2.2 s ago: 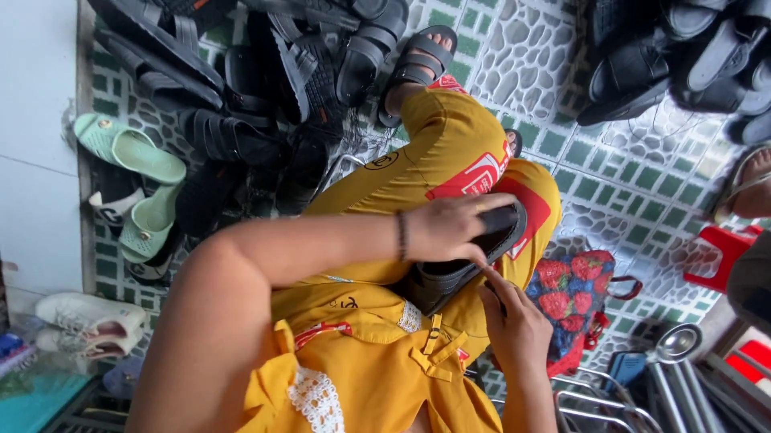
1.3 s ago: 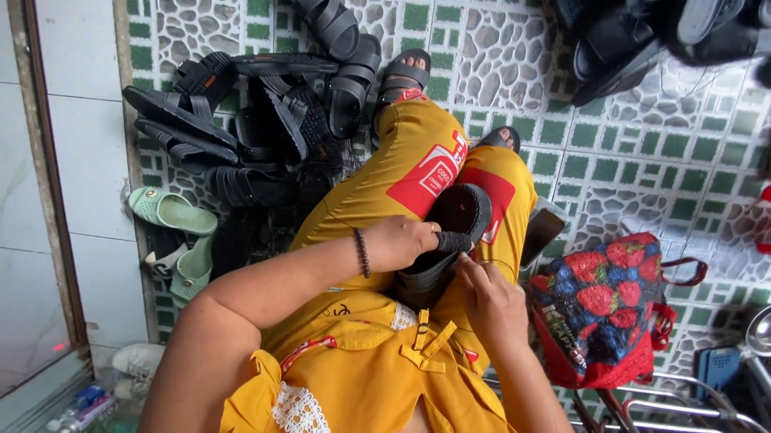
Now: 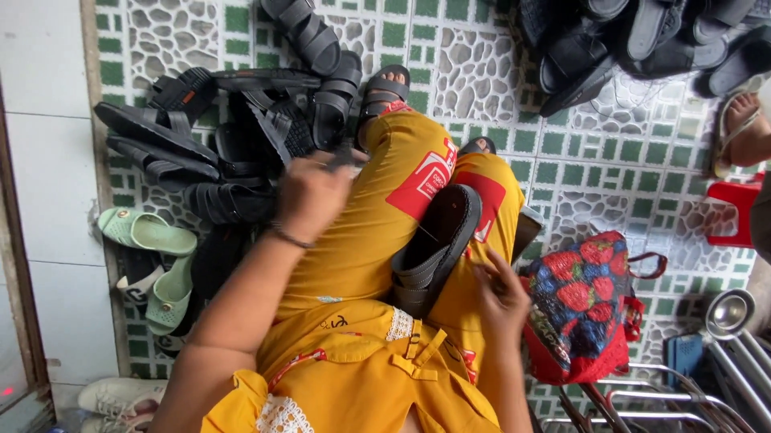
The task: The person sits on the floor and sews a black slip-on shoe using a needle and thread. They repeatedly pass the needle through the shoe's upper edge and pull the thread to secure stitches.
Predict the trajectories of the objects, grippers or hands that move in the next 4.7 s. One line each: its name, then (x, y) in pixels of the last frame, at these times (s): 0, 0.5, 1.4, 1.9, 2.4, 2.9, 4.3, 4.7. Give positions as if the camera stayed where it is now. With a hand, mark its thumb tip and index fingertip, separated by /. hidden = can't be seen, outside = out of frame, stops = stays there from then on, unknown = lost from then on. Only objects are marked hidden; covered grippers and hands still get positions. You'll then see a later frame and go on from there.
sewing awl with dark handle: (493, 278) (492, 270) (491, 255) (470, 262) (455, 248) (469, 265) (496, 310) (494, 271)
thin sewing thread: (425, 231) (442, 219) (471, 198) (443, 234) (436, 226) hidden hidden (426, 232)
left hand: (349, 167)/(351, 163) (422, 254)/(411, 225) (507, 148)/(499, 168) (417, 223)/(414, 213) (443, 258)/(424, 262) (432, 284)/(426, 272) (441, 241)/(428, 238) (362, 156)/(354, 165)
right hand: (479, 276)/(492, 257) (519, 289)/(530, 278) (474, 241)/(465, 250) (473, 277)/(467, 255) (457, 256)/(459, 249) (458, 264)/(464, 251) (479, 298)/(484, 285) (482, 269)/(493, 255)

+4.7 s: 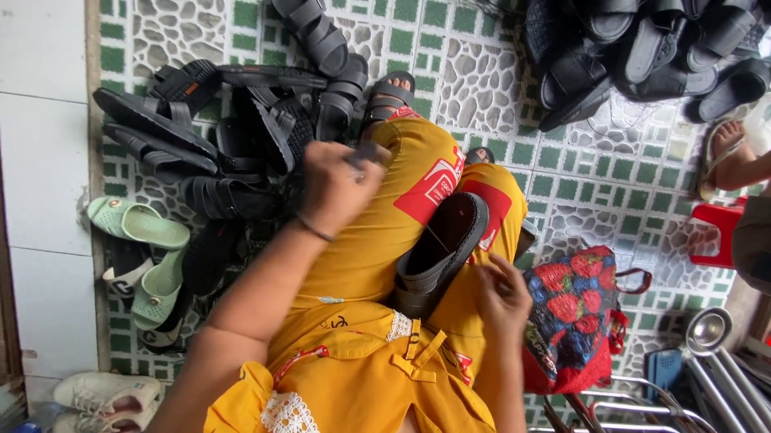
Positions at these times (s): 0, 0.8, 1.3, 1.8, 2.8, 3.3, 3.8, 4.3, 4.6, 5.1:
sewing awl with dark handle: (499, 280) (501, 297) (516, 283) (475, 262) (467, 254) (471, 261) (531, 286) (510, 332) (494, 261) (489, 275)
thin sewing thread: (436, 238) (470, 266) (453, 234) (449, 239) (440, 248) (471, 260) (499, 271) (464, 244) (441, 227) (436, 240)
left hand: (377, 161)/(369, 169) (468, 246)/(482, 240) (469, 190)/(465, 190) (470, 244)/(468, 215) (427, 262)/(424, 243) (439, 263)/(434, 256) (454, 244)/(461, 235) (451, 251)/(443, 239) (430, 199)/(425, 189) (411, 217)/(414, 165)
right hand: (488, 277)/(499, 264) (477, 285)/(467, 283) (525, 263)/(516, 262) (474, 279)/(470, 255) (467, 269)/(472, 256) (466, 273)/(472, 261) (514, 313)/(523, 278) (498, 316)/(497, 304) (485, 262)/(506, 242) (653, 348)/(665, 357)

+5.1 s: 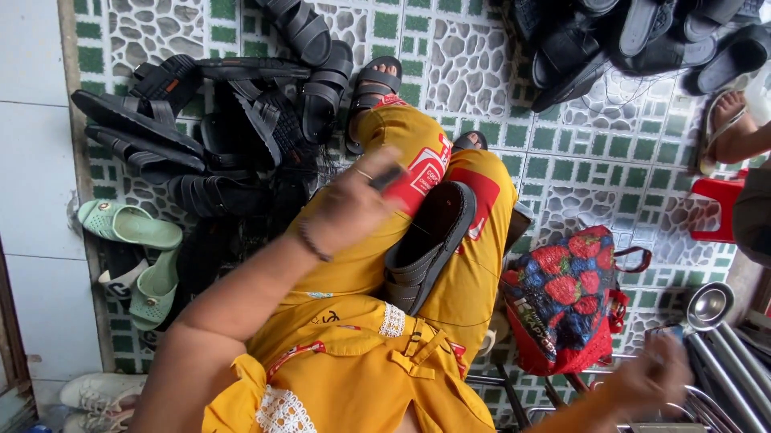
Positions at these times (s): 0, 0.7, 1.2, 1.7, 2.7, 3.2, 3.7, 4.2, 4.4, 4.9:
sewing awl with dark handle: (475, 263) (470, 281) (493, 277) (471, 262) (453, 247) (444, 243) (481, 283) (481, 283) (463, 256) (454, 250)
thin sewing thread: (420, 230) (464, 245) (442, 237) (424, 230) hidden hidden (439, 229) (441, 236) stops
left hand: (392, 208)/(390, 153) (487, 202)/(482, 212) (475, 237)/(464, 222) (304, 158)/(285, 159) (434, 271)/(411, 250) (427, 264)/(413, 265) (422, 237)/(407, 231) (436, 299)/(442, 277) (431, 238)/(430, 234) (431, 241)/(428, 235)
right hand: (647, 329)/(659, 337) (464, 263)/(452, 269) (531, 245)/(511, 243) (475, 270)/(470, 251) (460, 268)/(454, 244) (443, 249)/(450, 250) (594, 429)/(605, 409) outside (455, 275)/(461, 256) (471, 273)/(466, 248)

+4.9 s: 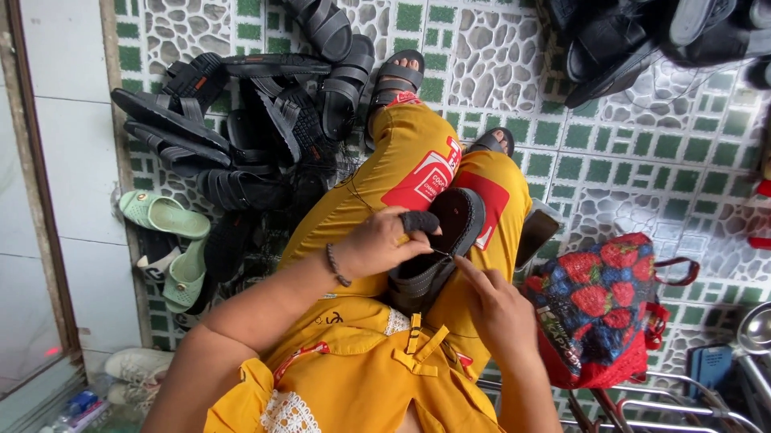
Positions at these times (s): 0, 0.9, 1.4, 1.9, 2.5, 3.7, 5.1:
sewing awl with dark handle: (455, 260) (447, 276) (464, 282) (483, 288) (489, 291) (462, 250) (504, 309)
thin sewing thread: (436, 250) (425, 242) (418, 238) (457, 259) (438, 229) hidden (489, 267)
left hand: (430, 251)/(426, 244) (438, 264)/(426, 271) (299, 145)/(299, 131) (445, 241)/(464, 234) (441, 181)/(444, 178) (461, 242)/(471, 194) (445, 219)/(448, 200)
right hand: (472, 285)/(468, 259) (454, 294)/(443, 270) (625, 328)/(631, 325) (466, 286)/(458, 281) (519, 261)/(503, 265) (456, 256)/(463, 257) (499, 309)/(499, 279)

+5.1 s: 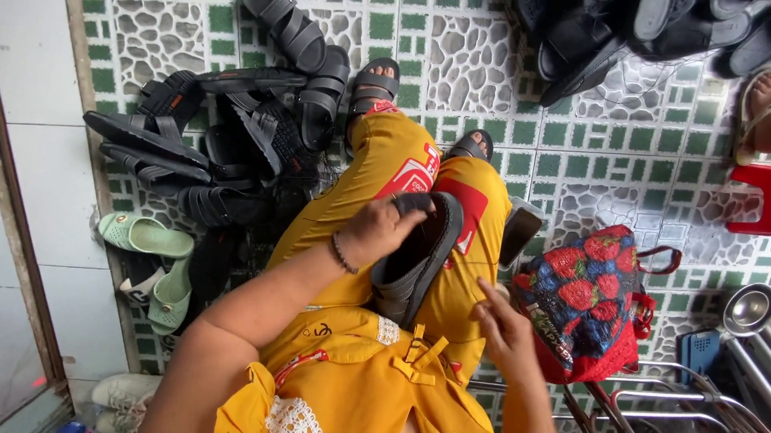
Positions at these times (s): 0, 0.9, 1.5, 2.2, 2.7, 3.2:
sewing awl with dark handle: (488, 306) (474, 298) (464, 292) (467, 253) (474, 285) (449, 254)
thin sewing thread: (471, 265) (451, 285) (439, 263) (448, 205) (412, 236) (422, 246)
left hand: (425, 218)/(427, 200) (296, 159)/(299, 152) (409, 261)/(413, 242) (479, 154)/(473, 166) (326, 156)/(337, 159) (434, 239)/(423, 202)
right hand: (483, 306)/(482, 275) (494, 303)/(499, 294) (448, 279)/(447, 273) (450, 239)/(440, 249) (481, 278)/(475, 264) (449, 274)/(442, 249)

